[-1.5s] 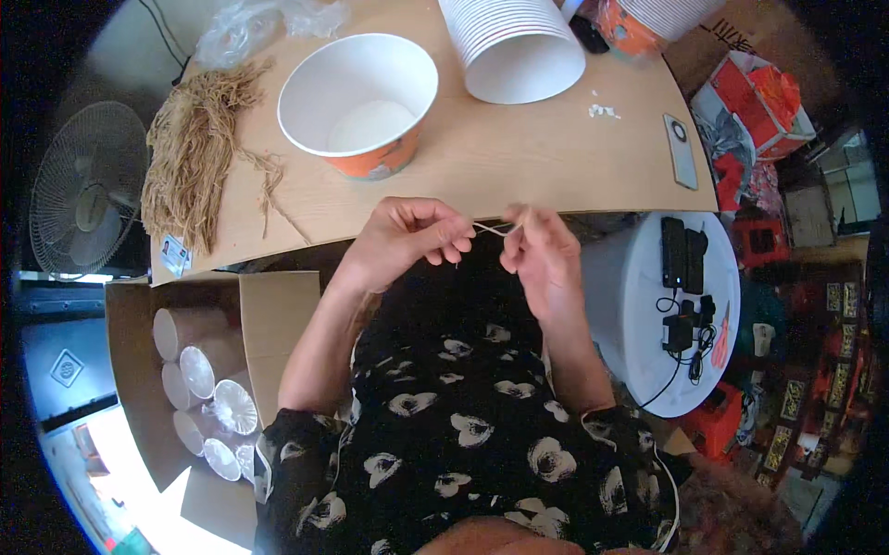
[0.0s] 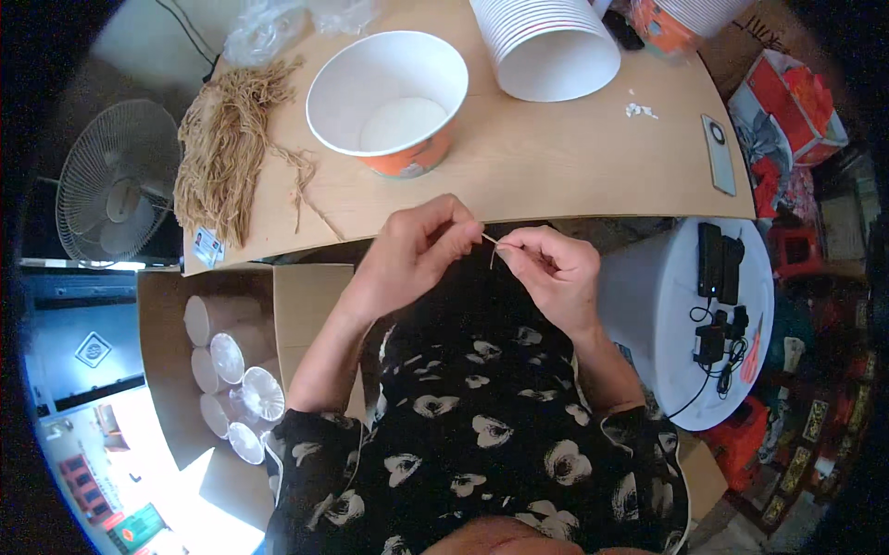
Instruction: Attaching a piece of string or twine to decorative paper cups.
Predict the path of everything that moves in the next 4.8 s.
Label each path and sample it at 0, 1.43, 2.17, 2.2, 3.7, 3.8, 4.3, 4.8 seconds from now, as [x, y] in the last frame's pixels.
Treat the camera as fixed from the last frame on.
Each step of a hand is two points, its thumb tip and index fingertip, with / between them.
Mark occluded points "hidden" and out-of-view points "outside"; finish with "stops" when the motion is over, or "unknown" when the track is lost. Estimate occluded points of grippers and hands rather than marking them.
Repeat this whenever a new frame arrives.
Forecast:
orange and white paper cup: [390, 104] [392, 94] [389, 94] [390, 94] [370, 124] [410, 138] stops
piece of tan twine: [490, 241] [447, 148] [442, 150] [443, 150] [473, 107] [475, 101] [499, 98] [538, 111]
left hand: [472, 227]/[464, 236] [409, 124]/[419, 112] [420, 136]/[432, 132] [420, 136]/[432, 132] [445, 145]/[462, 89] [444, 124]/[467, 73] [506, 72]/[526, 89] [514, 103]/[515, 109]
right hand: [506, 248]/[506, 242] [454, 163]/[456, 160] [447, 163]/[449, 158] [448, 162]/[450, 158] [488, 98]/[482, 92] [488, 95]/[480, 89] [511, 70]/[500, 72] [573, 92]/[546, 84]

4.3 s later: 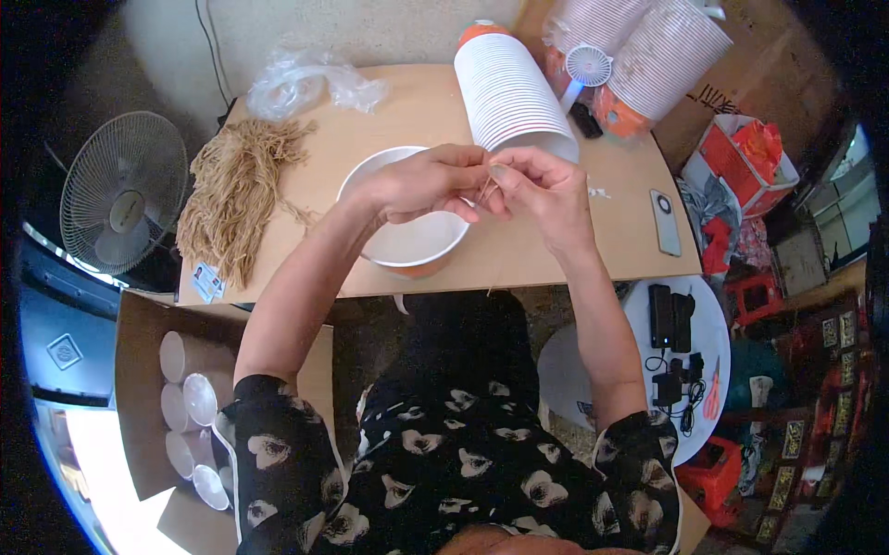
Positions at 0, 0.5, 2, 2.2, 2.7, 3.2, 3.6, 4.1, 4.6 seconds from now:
piece of tan twine: [486, 189] [513, 199] [521, 199] [513, 203] [507, 210] [512, 200] [505, 211] stops
left hand: [493, 168]/[505, 181] [496, 192]/[496, 197] [500, 212]/[509, 203] [501, 213]/[510, 194] [497, 212]/[504, 201] [498, 209]/[497, 210] stops
right hand: [498, 168]/[489, 168] [540, 184]/[520, 177] [536, 194]/[527, 193] [524, 196]/[516, 196] [513, 206]/[512, 208] [533, 174]/[523, 176] [516, 216]/[528, 208] [503, 222]/[510, 218] [507, 216]/[504, 216]

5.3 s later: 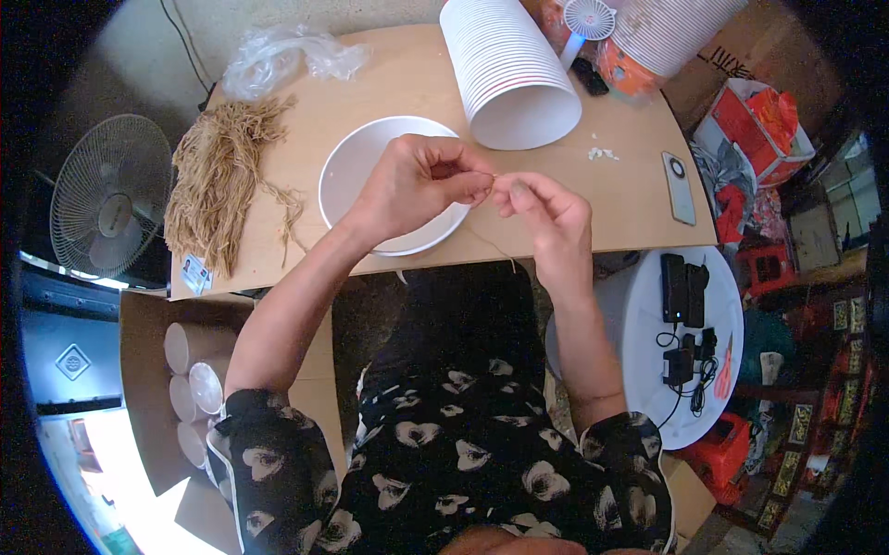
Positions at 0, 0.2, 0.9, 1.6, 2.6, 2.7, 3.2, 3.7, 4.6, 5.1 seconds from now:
orange and white paper cup: [396, 187] [396, 187] [396, 187] [396, 187] [396, 187] [396, 187] [396, 187] [389, 194] [389, 191] [389, 170]
piece of tan twine: [492, 185] [491, 186] [496, 188] [495, 188] [501, 183] [504, 179] [507, 192] [544, 264] [433, 331] [464, 309]
left hand: [484, 180]/[487, 178] [485, 178]/[489, 181] [487, 183]/[487, 177] [487, 183]/[487, 180] [487, 189]/[489, 179] [486, 188]/[492, 178] [501, 188]/[504, 188] [487, 228]/[491, 218] [338, 144]/[340, 132] [465, 264]/[476, 207]
right hand: [512, 184]/[496, 187] [523, 179]/[516, 168] [501, 181]/[498, 173] [502, 181]/[495, 177] [514, 175]/[504, 172] [522, 172]/[514, 169] [517, 207]/[508, 208] [598, 252]/[583, 261] [491, 385]/[486, 378] [480, 323]/[469, 322]

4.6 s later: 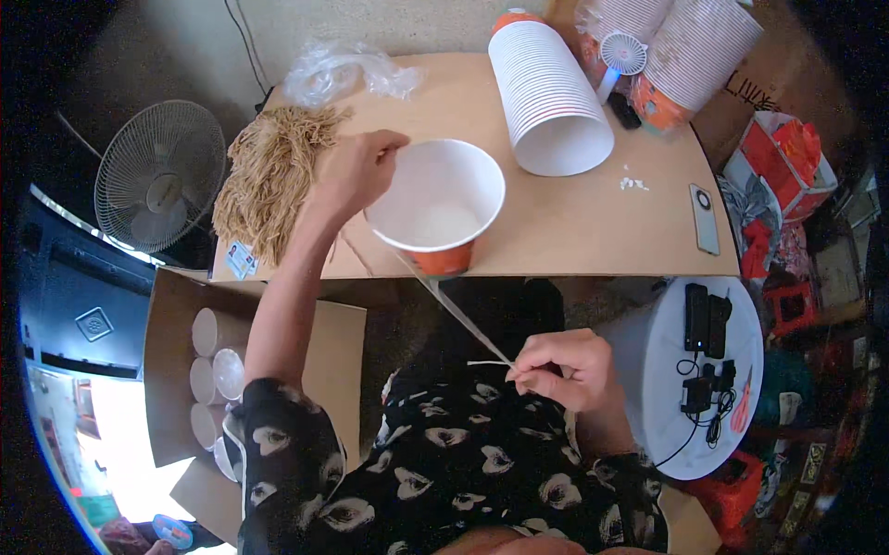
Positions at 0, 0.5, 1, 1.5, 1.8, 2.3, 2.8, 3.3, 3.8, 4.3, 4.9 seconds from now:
orange and white paper cup: [436, 205] [443, 182] [443, 182] [442, 186] [432, 192] [425, 197] [437, 193] [432, 191] [436, 192] stops
piece of tan twine: [469, 326] [498, 311] [492, 311] [473, 276] [448, 243] [438, 237] [436, 234] [429, 241] [434, 240] [440, 243] [444, 244]
left hand: [393, 158]/[395, 148] [503, 267]/[516, 218] [482, 321]/[487, 307] [465, 288]/[466, 282] [440, 256]/[438, 249] [433, 244]/[438, 241] [430, 237]/[436, 243] [438, 249]/[434, 246] [430, 242]/[431, 246] [438, 246]/[437, 246] [444, 252]/[443, 253]
right hand: [518, 380]/[514, 373] [512, 325]/[502, 324] [503, 314]/[499, 316] [513, 207]/[506, 188] [471, 237]/[470, 228] [453, 235]/[454, 227] [444, 229]/[437, 228] [436, 227]/[445, 223] [444, 231]/[438, 228] [446, 220]/[441, 220] [450, 232]/[450, 231]

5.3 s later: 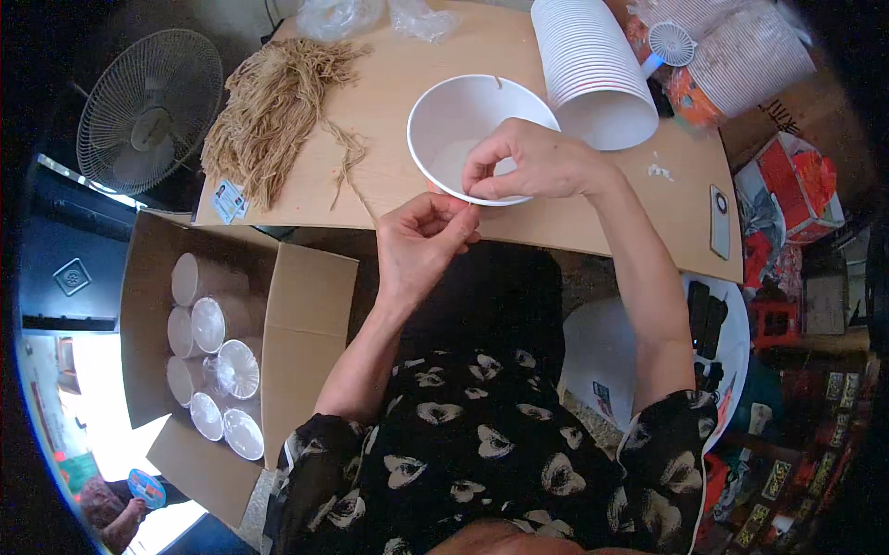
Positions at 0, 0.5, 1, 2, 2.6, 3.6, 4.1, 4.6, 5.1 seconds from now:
orange and white paper cup: [482, 142] [486, 138] [500, 135] [467, 154] stops
piece of tan twine: [469, 198] [462, 181] [433, 134] [482, 110] [485, 111] [490, 122] [488, 134] [488, 133] [462, 120]
left hand: [473, 212]/[468, 210] [411, 205]/[414, 194] [422, 102]/[424, 88] [465, 131]/[470, 131] [477, 133]/[475, 136] [479, 136]/[477, 141] [486, 111]/[500, 109] [475, 126]/[483, 119] [437, 109]/[437, 135]
right hand: [480, 196]/[479, 196] [490, 163]/[490, 165] [467, 188]/[467, 182] [488, 120]/[482, 128] [486, 147]/[494, 130] [519, 142]/[517, 115] [499, 145]/[505, 130] [498, 134]/[496, 141] [497, 102]/[490, 114]

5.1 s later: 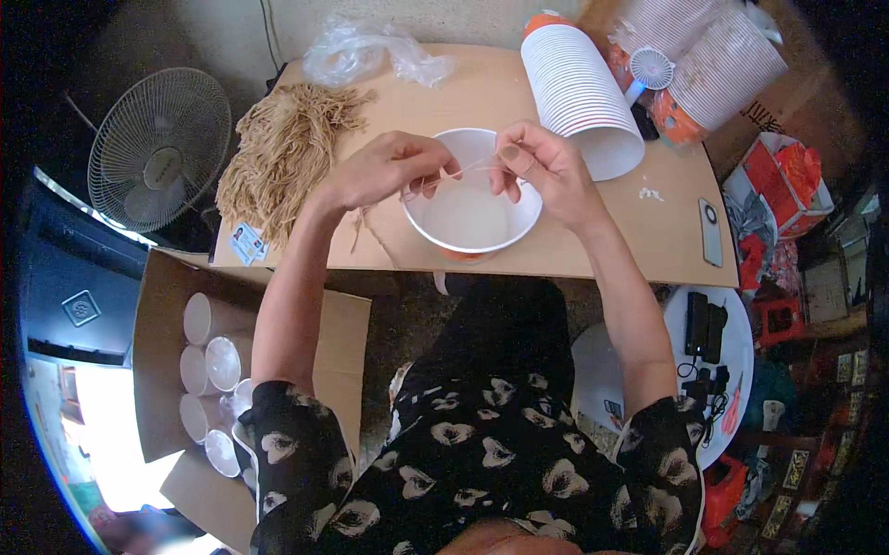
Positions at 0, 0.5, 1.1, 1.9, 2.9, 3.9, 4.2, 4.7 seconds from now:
piece of tan twine: [472, 168] [475, 178] [483, 174] [477, 176] [468, 187] [477, 185] stops
left hand: [449, 159]/[449, 181] [465, 163]/[477, 189] [456, 178]/[467, 175] [469, 183]/[468, 150] [464, 181]/[465, 185] [470, 190]/[472, 183] stops
right hand: [503, 151]/[497, 162] [502, 163]/[499, 168] [501, 166]/[493, 170] [484, 167]/[483, 176] [503, 151]/[501, 136] [485, 188]/[486, 190] [486, 184]/[482, 191] [495, 181]/[483, 187]

